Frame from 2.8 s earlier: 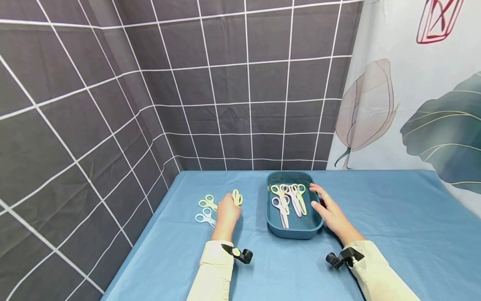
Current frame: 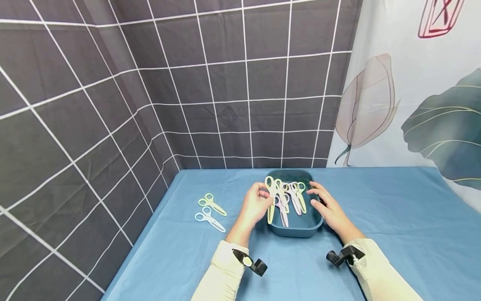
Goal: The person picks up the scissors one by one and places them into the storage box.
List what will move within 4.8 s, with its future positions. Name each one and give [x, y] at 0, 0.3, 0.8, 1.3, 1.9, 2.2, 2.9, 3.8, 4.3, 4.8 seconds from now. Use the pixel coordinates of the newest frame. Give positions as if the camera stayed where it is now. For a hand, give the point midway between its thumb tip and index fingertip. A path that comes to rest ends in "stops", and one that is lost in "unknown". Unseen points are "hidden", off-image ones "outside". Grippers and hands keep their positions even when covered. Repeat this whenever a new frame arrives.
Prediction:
yellow scissors: [271, 197] [278, 195] [295, 203] [299, 209] stops
left hand: [273, 195] [279, 194] [294, 204] [300, 212] [299, 207] [295, 198] [246, 189] [238, 197] [241, 198] [221, 200]

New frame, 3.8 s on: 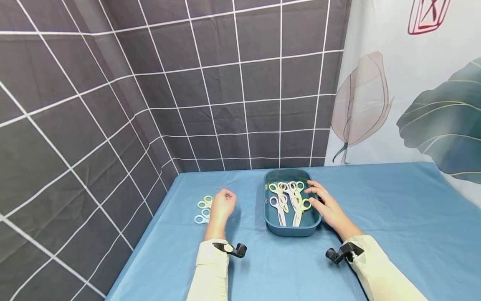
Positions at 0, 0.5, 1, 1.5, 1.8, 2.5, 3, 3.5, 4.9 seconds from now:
light green scissors: [207, 203] [207, 203] [207, 203] [214, 207] [218, 209] [222, 208] [223, 200] [225, 185] [250, 189]
left hand: [236, 198] [239, 199] [220, 202] [213, 206] [217, 210] [218, 213] [222, 201] [225, 181] [261, 180]

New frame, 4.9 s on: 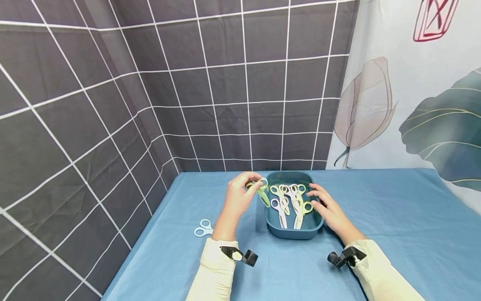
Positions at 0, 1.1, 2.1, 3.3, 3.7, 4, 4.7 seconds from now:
light green scissors: [260, 190] [269, 207] [277, 211] [287, 218] stops
left hand: [265, 181] [277, 194] [278, 197] [285, 206] [285, 208] [287, 210] [278, 202]

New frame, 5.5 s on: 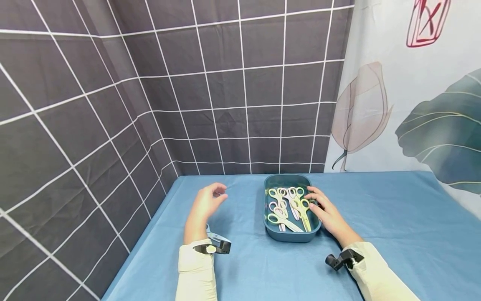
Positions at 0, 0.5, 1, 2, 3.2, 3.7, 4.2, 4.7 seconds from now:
teal storage box: [291, 209] [291, 209] [291, 209] [283, 210] stops
left hand: [230, 193] [219, 198] [221, 191] [237, 188] [246, 193] [217, 224] [207, 239] [204, 243]

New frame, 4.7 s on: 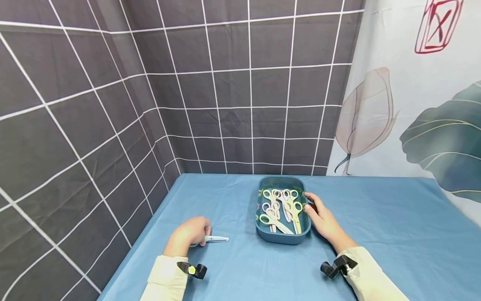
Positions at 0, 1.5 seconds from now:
light blue scissors: [208, 238] [286, 218]
left hand: [206, 241] [290, 213]

